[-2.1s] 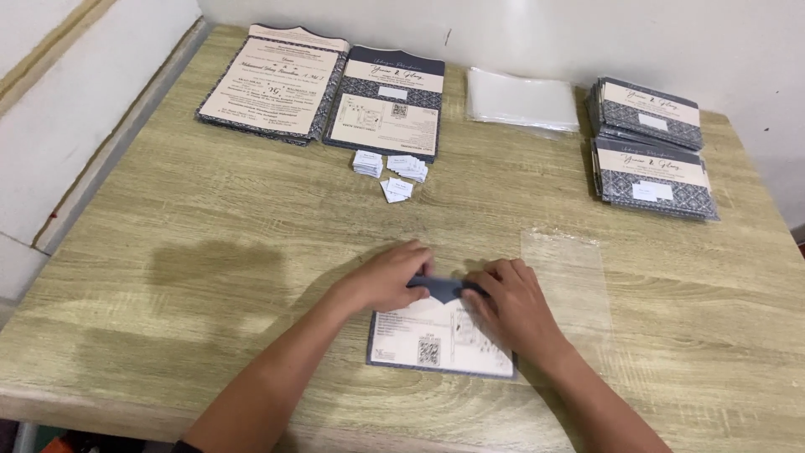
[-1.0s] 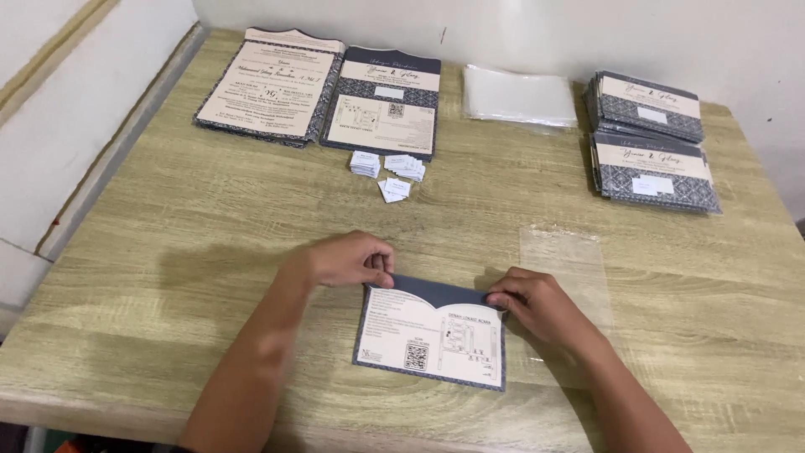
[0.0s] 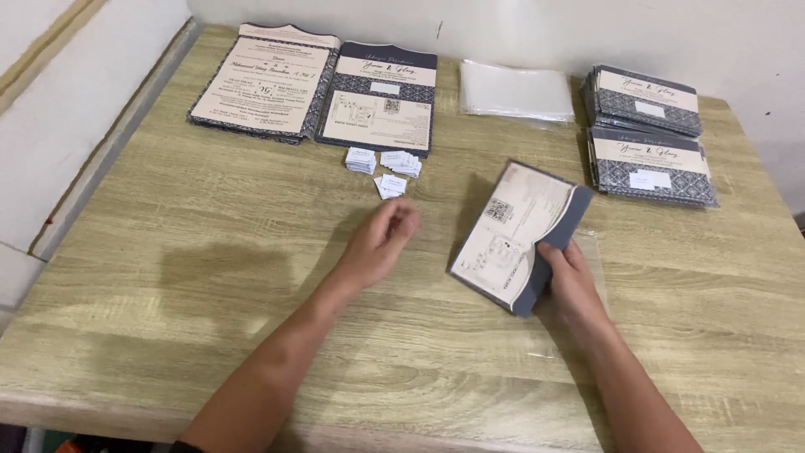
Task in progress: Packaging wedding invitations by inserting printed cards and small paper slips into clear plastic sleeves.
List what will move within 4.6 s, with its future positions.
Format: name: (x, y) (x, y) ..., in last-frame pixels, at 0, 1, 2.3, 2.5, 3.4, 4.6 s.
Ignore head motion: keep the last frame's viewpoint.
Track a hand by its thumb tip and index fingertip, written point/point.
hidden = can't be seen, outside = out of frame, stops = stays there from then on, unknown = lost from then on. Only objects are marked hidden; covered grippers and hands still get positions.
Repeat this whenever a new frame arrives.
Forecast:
folded navy and cream invitation card: (521, 238) (545, 217) (528, 228) (535, 226) (545, 241) (522, 232)
clear plastic sleeve: (563, 296) (444, 338) (406, 315) (402, 313) (406, 317) (398, 326)
left hand: (417, 223)/(419, 215) (431, 330)/(452, 302) (453, 296)/(452, 277) (450, 291)/(448, 276) (449, 290)/(443, 265) (464, 306)/(465, 282)
right hand: (533, 242)/(532, 226) (545, 254)/(563, 226) (535, 263)/(551, 226) (539, 260)/(558, 226) (557, 269)/(577, 225) (529, 260)/(560, 222)

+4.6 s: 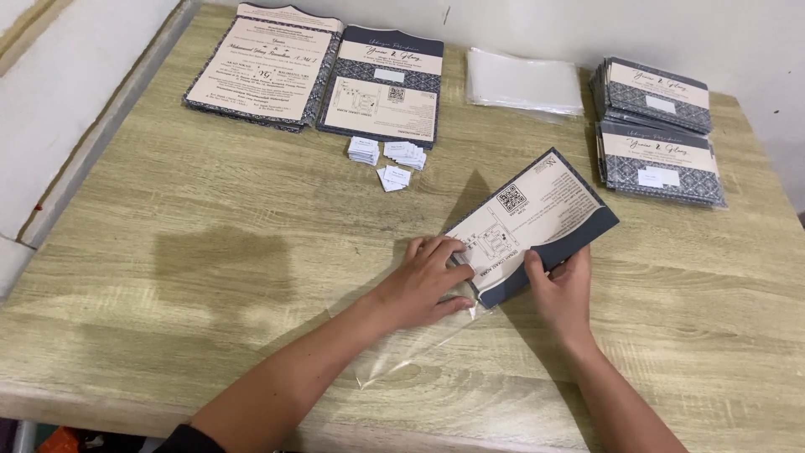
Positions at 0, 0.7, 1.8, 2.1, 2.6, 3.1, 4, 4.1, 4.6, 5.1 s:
folded navy and cream invitation card: (528, 228) (513, 239) (490, 259) (515, 241) (478, 259) (471, 266) (407, 326) (408, 326) (413, 334) (416, 335)
clear plastic sleeve: (400, 321) (395, 305) (382, 327) (393, 305) (388, 334) (401, 317) (407, 323) (408, 324) (414, 332) (416, 334)
left hand: (468, 302)/(469, 278) (433, 260)/(423, 239) (440, 251)/(433, 233) (442, 261)/(438, 247) (445, 253)/(438, 241) (441, 266)/(437, 248) (450, 265)/(446, 247) (450, 265)/(447, 246) (444, 268)/(440, 246) (439, 264)/(442, 246)
right hand: (535, 257)/(568, 218) (505, 263)/(530, 242) (525, 241)/(524, 243) (558, 229)/(552, 231) (529, 243)/(525, 250) (505, 267)/(521, 256) (480, 295)/(466, 280) (480, 300)/(468, 284) (488, 288)/(487, 258) (486, 292)/(479, 267)

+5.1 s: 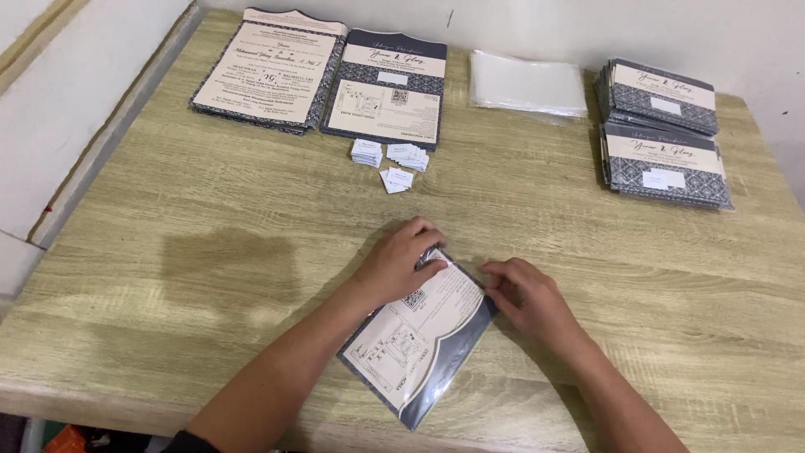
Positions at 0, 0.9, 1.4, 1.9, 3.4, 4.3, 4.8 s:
folded navy and cream invitation card: (418, 337) (452, 359) (466, 369) (482, 325) (429, 251) (470, 311) (487, 270)
clear plastic sleeve: (418, 336) (452, 358) (466, 367) (481, 323) (427, 248) (470, 308) (487, 267)
left hand: (441, 267)/(444, 248) (445, 269)/(431, 267) (448, 286)/(437, 287) (435, 264)/(426, 267) (397, 249)/(394, 238) (429, 335)/(436, 300) (423, 283)/(432, 242)
right hand: (488, 295)/(481, 270) (499, 279)/(500, 262) (495, 285)/(501, 257) (465, 328)/(468, 290) (459, 333)/(435, 287) (474, 332)/(476, 265) (564, 249)/(564, 248)

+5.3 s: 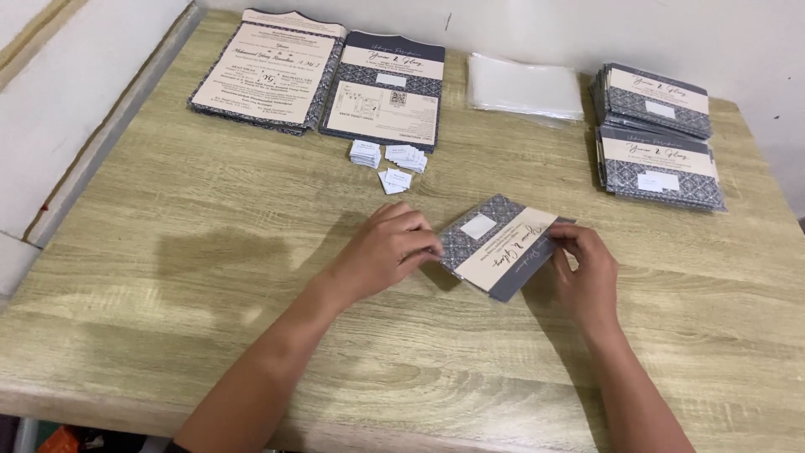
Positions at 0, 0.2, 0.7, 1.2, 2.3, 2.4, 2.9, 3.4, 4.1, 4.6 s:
folded navy and cream invitation card: (503, 247) (499, 244) (505, 238) (504, 237) (503, 238) (502, 238) (505, 233) (506, 231) (500, 237) (487, 238)
clear plastic sleeve: (503, 247) (499, 244) (503, 238) (503, 237) (501, 238) (500, 238) (504, 233) (505, 231) (498, 237) (485, 240)
small white paper slip: hidden hidden hidden (389, 203) (386, 211) (386, 210) (423, 234) (435, 258) (443, 244) (468, 232)
left hand: (437, 259)/(438, 252) (432, 252)/(427, 247) (407, 228)/(406, 224) (397, 215)/(392, 204) (388, 220)/(385, 208) (388, 218)/(386, 209) (417, 236)/(424, 238) (445, 269)/(452, 264) (452, 258)/(447, 225) (464, 261)/(462, 211)
right hand: (556, 248)/(553, 234) (543, 260)/(544, 243) (549, 258)/(552, 242) (548, 257)/(552, 242) (547, 259)/(549, 243) (547, 260)/(551, 243) (549, 256)/(553, 240) (552, 254)/(555, 239) (540, 258)/(544, 243) (522, 266)/(521, 250)

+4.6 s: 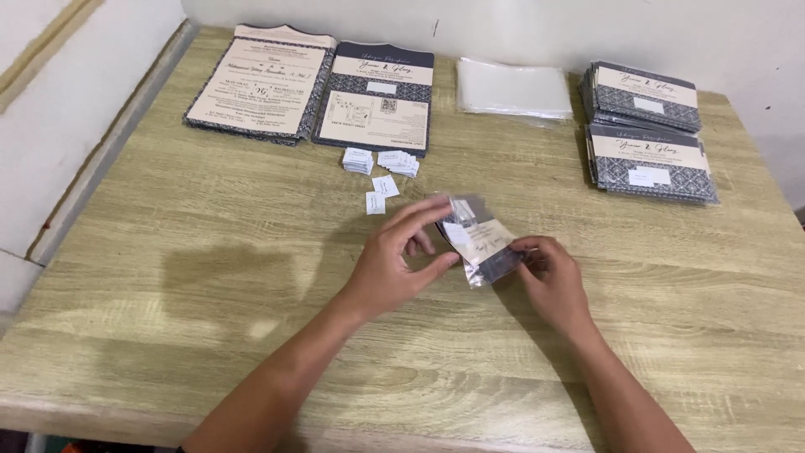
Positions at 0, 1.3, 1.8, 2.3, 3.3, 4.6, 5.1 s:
folded navy and cream invitation card: (478, 239) (468, 228) (456, 295) (445, 336) (421, 339) (426, 331) (427, 339)
clear plastic sleeve: (475, 242) (468, 227) (456, 294) (445, 336) (421, 339) (426, 331) (427, 339)
left hand: (453, 263)/(449, 214) (420, 229)/(417, 207) (417, 242)/(421, 216) (430, 268)/(435, 262) (425, 266)/(422, 266) (441, 298)/(444, 265) (433, 265)/(433, 246)
right hand: (516, 265)/(513, 250) (527, 253)/(528, 247) (506, 313)/(493, 284) (489, 279)/(491, 271) (476, 311)/(479, 292) (487, 294)/(471, 280) (496, 284)/(485, 274)

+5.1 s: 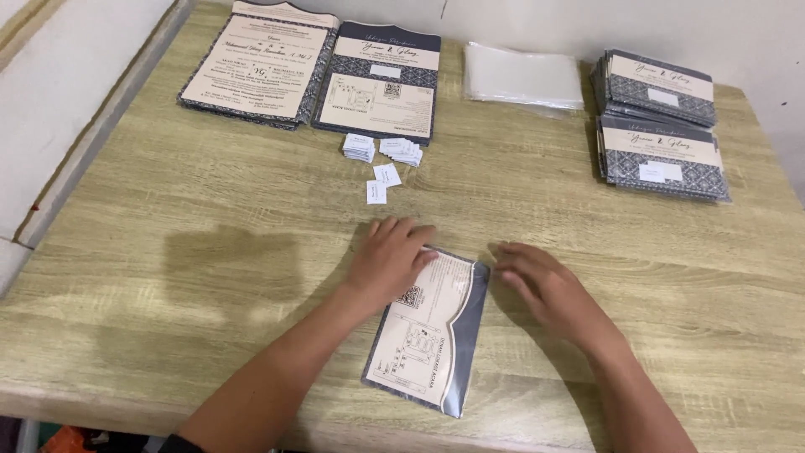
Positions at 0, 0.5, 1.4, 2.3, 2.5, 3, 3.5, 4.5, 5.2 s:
folded navy and cream invitation card: (426, 331) (436, 337) (440, 347) (440, 343) (455, 330) (474, 221) (458, 251) (477, 231) (478, 217)
clear plastic sleeve: (426, 331) (436, 337) (440, 347) (440, 343) (455, 330) (474, 221) (458, 251) (477, 231) (478, 217)
small white paper slip: hidden hidden hidden hidden hidden hidden (486, 270) (437, 221) (435, 239)
left hand: (434, 256)/(435, 236) (429, 265)/(424, 252) (437, 277)/(433, 266) (446, 271)/(439, 261) (450, 261)/(443, 256) (423, 203)/(404, 174) (420, 235)/(416, 209) (420, 227)/(409, 188) (424, 222)/(424, 213)
right hand: (500, 276)/(488, 266) (483, 278)/(482, 262) (486, 281)/(486, 274) (491, 280)/(495, 267) (498, 280)/(499, 245) (542, 254)/(543, 247) (493, 288)/(492, 255) (530, 243)/(542, 225) (505, 255)/(507, 244)

